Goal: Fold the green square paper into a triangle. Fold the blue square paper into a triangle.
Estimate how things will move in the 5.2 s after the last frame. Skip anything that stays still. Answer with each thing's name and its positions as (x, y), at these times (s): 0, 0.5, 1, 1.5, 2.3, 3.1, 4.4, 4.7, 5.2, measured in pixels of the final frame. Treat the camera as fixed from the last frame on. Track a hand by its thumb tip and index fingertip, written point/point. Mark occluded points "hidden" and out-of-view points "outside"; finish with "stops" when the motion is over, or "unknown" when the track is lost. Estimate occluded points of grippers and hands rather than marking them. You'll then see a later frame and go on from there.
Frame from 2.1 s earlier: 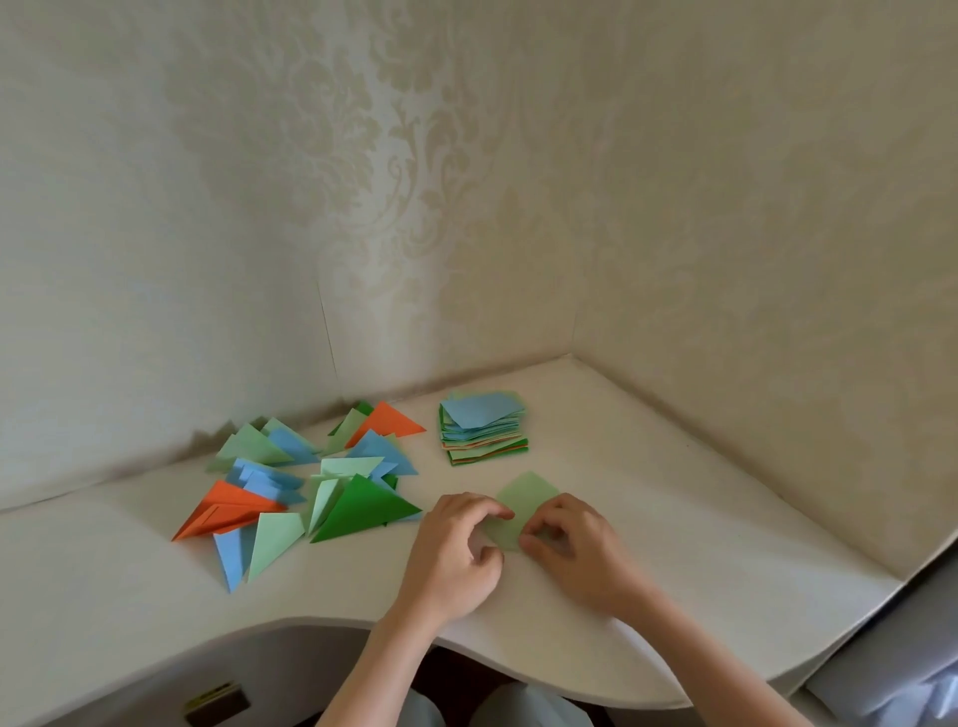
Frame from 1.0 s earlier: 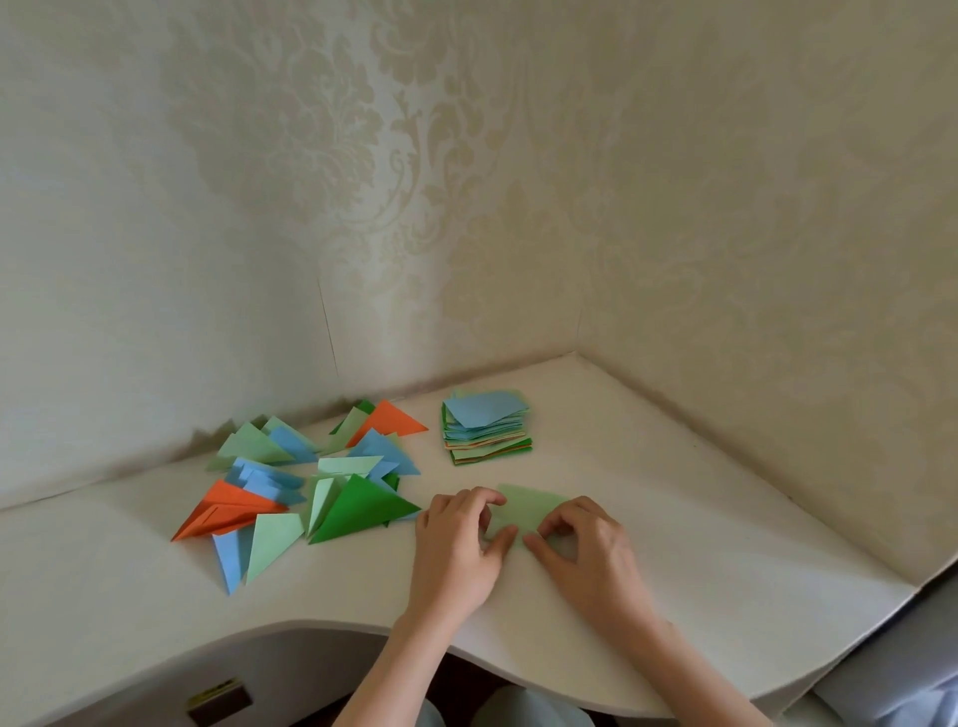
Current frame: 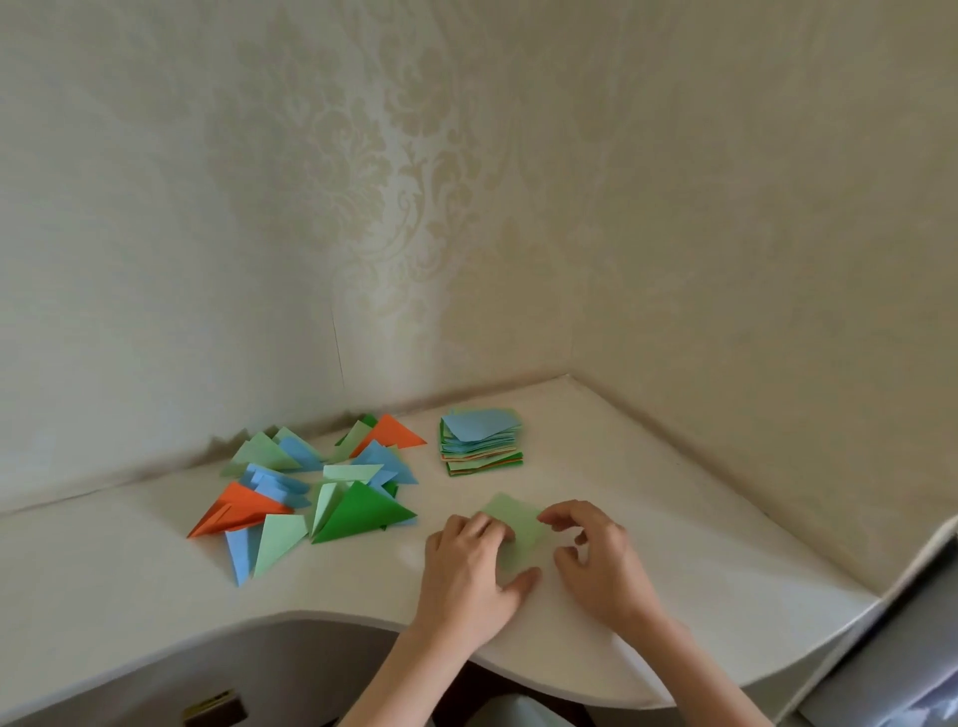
light green paper: (515, 529) (470, 533) (466, 525) (466, 533) (469, 533) (379, 516) (370, 512) stops
blue paper: (481, 424) (481, 424) (481, 424) (481, 424) (481, 424) (473, 420) (536, 514) stops
left hand: (541, 562)/(517, 533) (457, 550)/(451, 547) (463, 522)/(450, 508) (439, 534)/(438, 520) (458, 527)/(454, 508) (355, 515)/(363, 509) (519, 548)/(523, 526) (524, 537)/(527, 521) (490, 538)/(525, 522)
right hand: (571, 557)/(539, 522) (498, 556)/(488, 518) (463, 530)/(480, 516) (488, 538)/(490, 518) (499, 535)/(493, 521) (464, 443)/(471, 426) (527, 555)/(538, 533) (525, 545)/(540, 527) (532, 542)/(533, 531)

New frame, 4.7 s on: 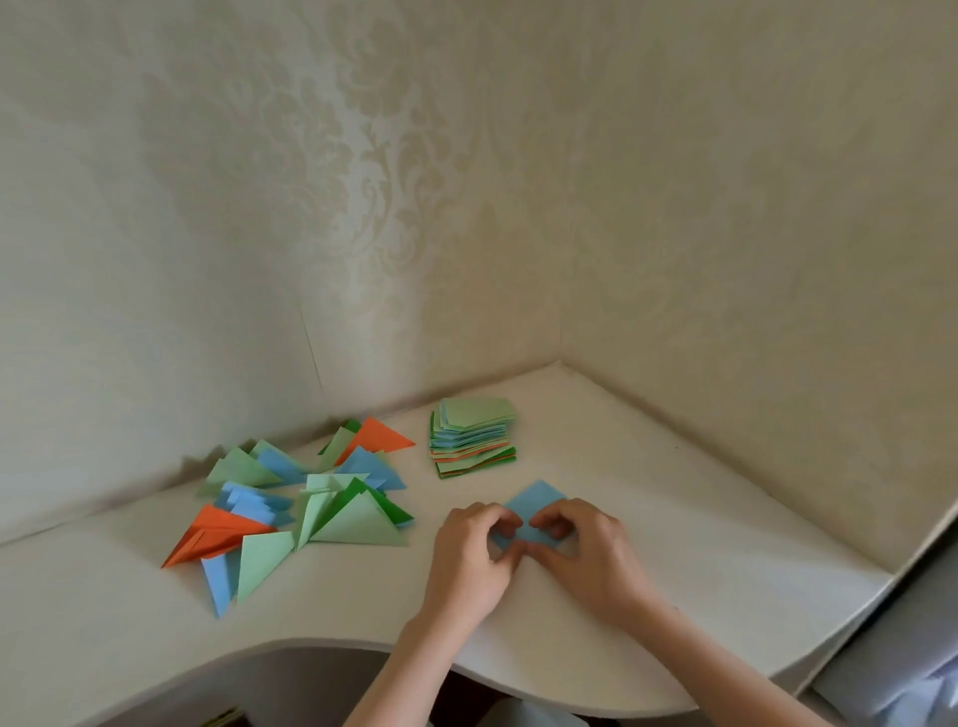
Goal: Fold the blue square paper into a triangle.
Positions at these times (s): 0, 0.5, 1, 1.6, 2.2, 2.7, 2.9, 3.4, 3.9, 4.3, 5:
blue paper: (533, 511) (529, 515) (515, 525) (516, 518) (515, 525) (523, 525) (500, 544) (459, 539) stops
left hand: (521, 539)/(523, 522) (486, 542)/(520, 523) (477, 541)/(499, 538) (517, 525)/(507, 508) (478, 529)/(486, 511) (530, 542)/(526, 508) (519, 568)/(500, 532) (433, 547)/(438, 527) (449, 528)/(439, 510) (424, 545)/(432, 529) (455, 535)/(458, 510)
right hand: (522, 548)/(536, 528) (530, 544)/(530, 532) (528, 550)/(531, 535) (521, 539)/(536, 544) (532, 550)/(539, 528) (583, 542)/(548, 522) (616, 555)/(558, 508) (478, 543)/(483, 512) (458, 532)/(472, 505) (487, 537)/(486, 512) (486, 538)/(484, 516)

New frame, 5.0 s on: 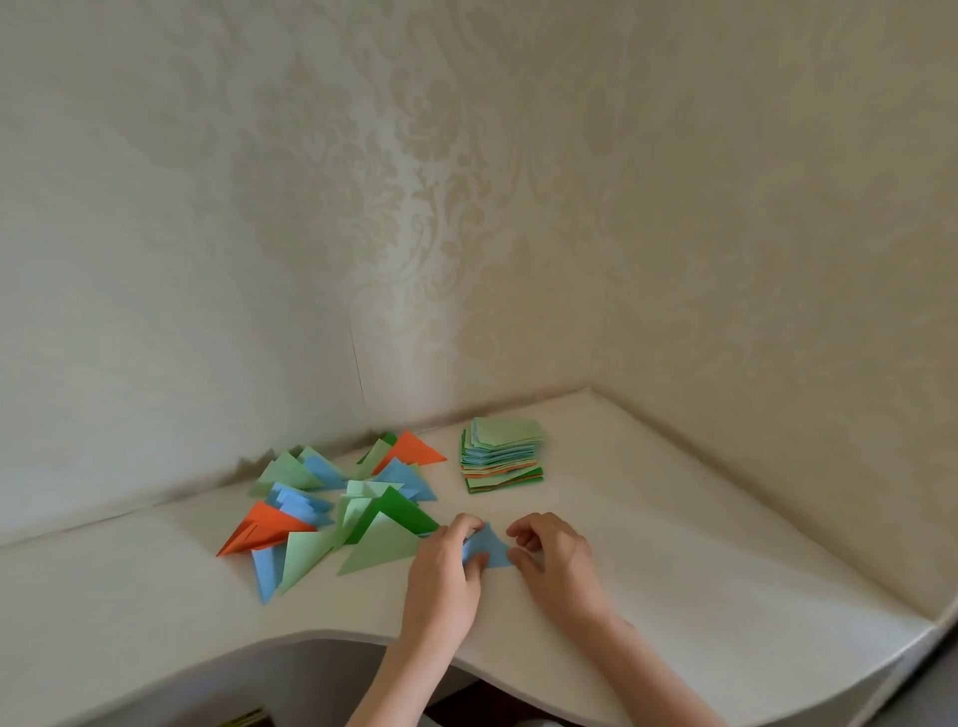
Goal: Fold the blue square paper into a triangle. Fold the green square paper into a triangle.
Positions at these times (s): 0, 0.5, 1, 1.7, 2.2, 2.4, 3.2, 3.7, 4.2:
blue paper: (486, 549) (393, 543) (383, 524) (409, 532) (392, 537) stops
light green paper: (507, 430) (507, 430) (496, 428) (543, 499) (564, 523) (563, 525) (552, 526) stops
left hand: (481, 547)/(486, 522) (394, 551)/(396, 524) (390, 537)/(390, 535) (444, 520)/(436, 508) (552, 562)/(557, 535) (559, 559)/(559, 533) (513, 563)/(549, 533) (522, 549)/(535, 547) (561, 553)/(543, 520)
right hand: (511, 552)/(510, 531) (513, 496)/(510, 484) (483, 448)/(496, 423) (552, 528)/(557, 524) (549, 567)/(555, 541) (554, 567)/(563, 534) (546, 551)/(549, 552) (560, 577)/(568, 569) (555, 557)/(575, 559)

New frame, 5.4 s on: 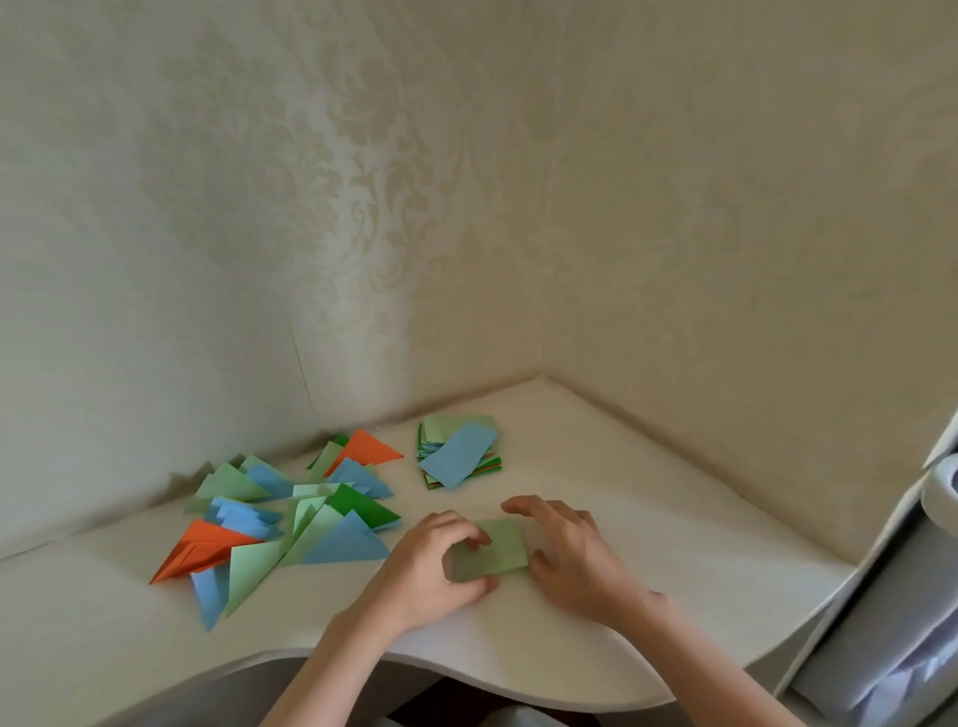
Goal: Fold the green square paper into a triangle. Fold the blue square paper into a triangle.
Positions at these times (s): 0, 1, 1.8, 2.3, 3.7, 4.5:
light green paper: (491, 549) (474, 530) (473, 538) (479, 533) (351, 537) (342, 535)
blue paper: (458, 453) (458, 453) (458, 453) (458, 453) (472, 459) (531, 509)
left hand: (499, 578)/(491, 542) (471, 531)/(460, 514) (423, 530)/(448, 514) (472, 527)/(464, 499) (330, 544)/(339, 544) (510, 533)/(510, 516)
right hand: (542, 551)/(505, 504) (476, 533)/(489, 515) (499, 543)/(496, 516) (498, 544)/(497, 519) (477, 479)/(482, 490) (520, 533)/(521, 535)

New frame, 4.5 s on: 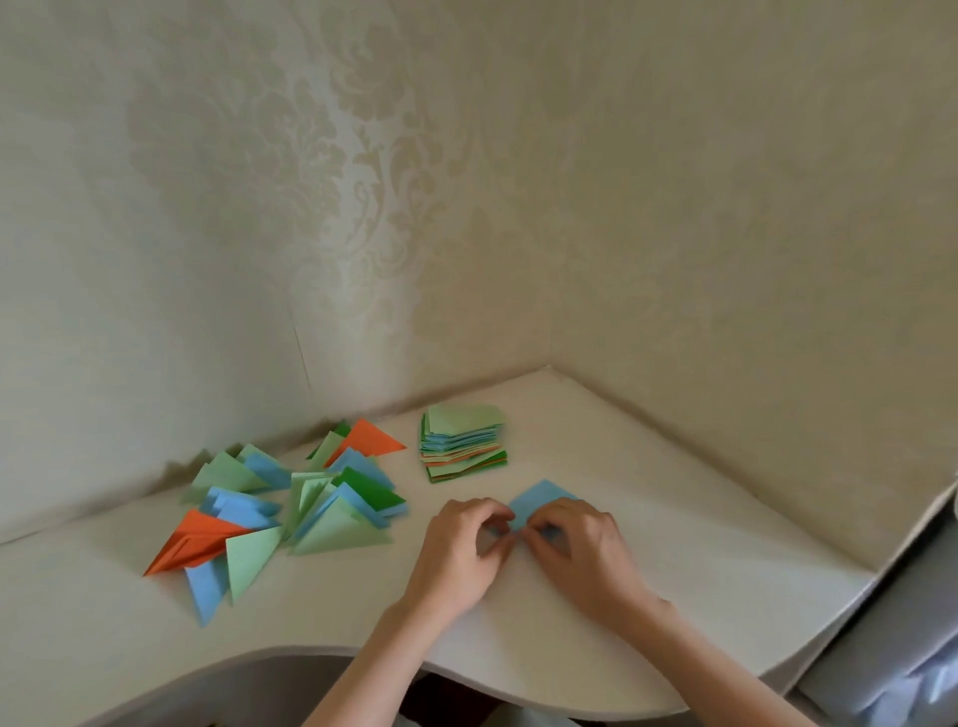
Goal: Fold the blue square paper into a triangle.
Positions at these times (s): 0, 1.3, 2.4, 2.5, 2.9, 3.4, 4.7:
blue paper: (537, 507) (518, 511) (522, 511) (523, 512) (524, 517) (540, 526) (474, 522)
left hand: (515, 530)/(516, 513) (490, 546)/(514, 505) (526, 517)/(509, 497) (526, 518)/(508, 496) (501, 523)/(501, 499) (546, 526)/(548, 501) (480, 514)/(466, 504)
right hand: (526, 531)/(527, 533) (521, 515)/(521, 519) (527, 524)/(540, 526) (524, 525)/(538, 522) (542, 532)/(537, 512) (551, 536)/(542, 499) (483, 517)/(497, 498)

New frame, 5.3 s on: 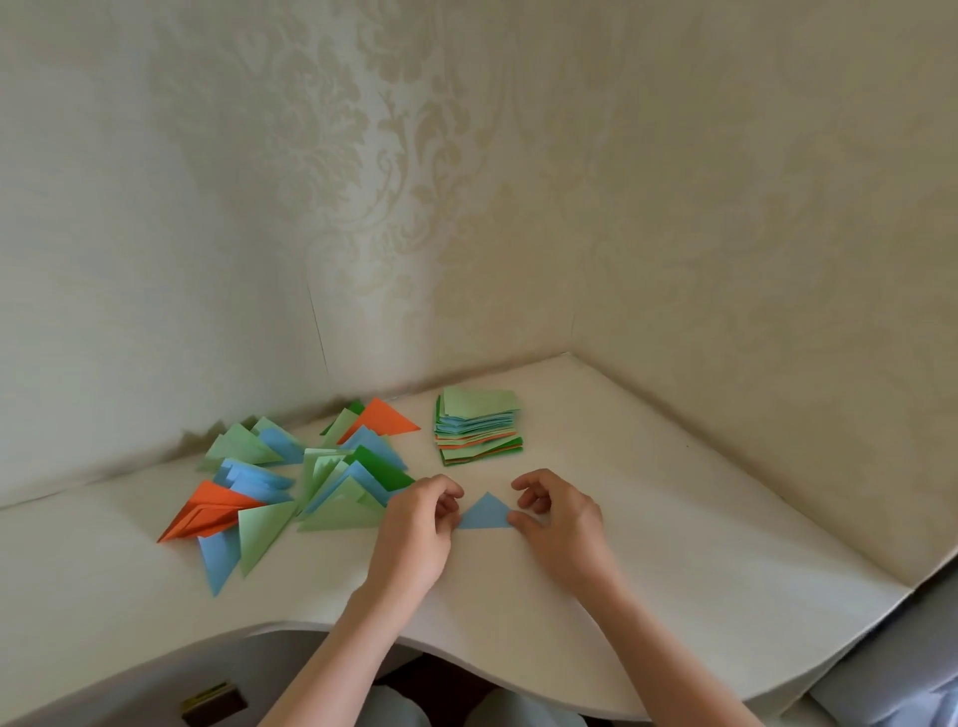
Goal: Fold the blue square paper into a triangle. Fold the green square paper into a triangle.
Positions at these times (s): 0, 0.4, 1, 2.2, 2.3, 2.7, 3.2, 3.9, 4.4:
blue paper: (485, 514) (497, 511) (369, 530) (366, 496) (374, 500) (376, 519) stops
light green paper: (479, 402) (479, 402) (479, 402) (486, 406) (505, 434) (532, 502) (545, 496) (533, 499) (528, 512)
left hand: (452, 510)/(461, 495) (497, 504)/(477, 481) (372, 516)/(370, 507) (374, 493)/(376, 493) (379, 495)/(375, 494) (498, 522)/(507, 496) (523, 519)/(529, 498) (503, 522)/(517, 495) (502, 526)/(517, 510)
right hand: (508, 516)/(512, 490) (509, 513)/(511, 492) (498, 459)/(494, 449) (489, 427)/(493, 424) (511, 452)/(515, 446) (531, 545)/(538, 540) (525, 527)/(537, 518) (528, 522)/(531, 511) (540, 521)/(542, 532)

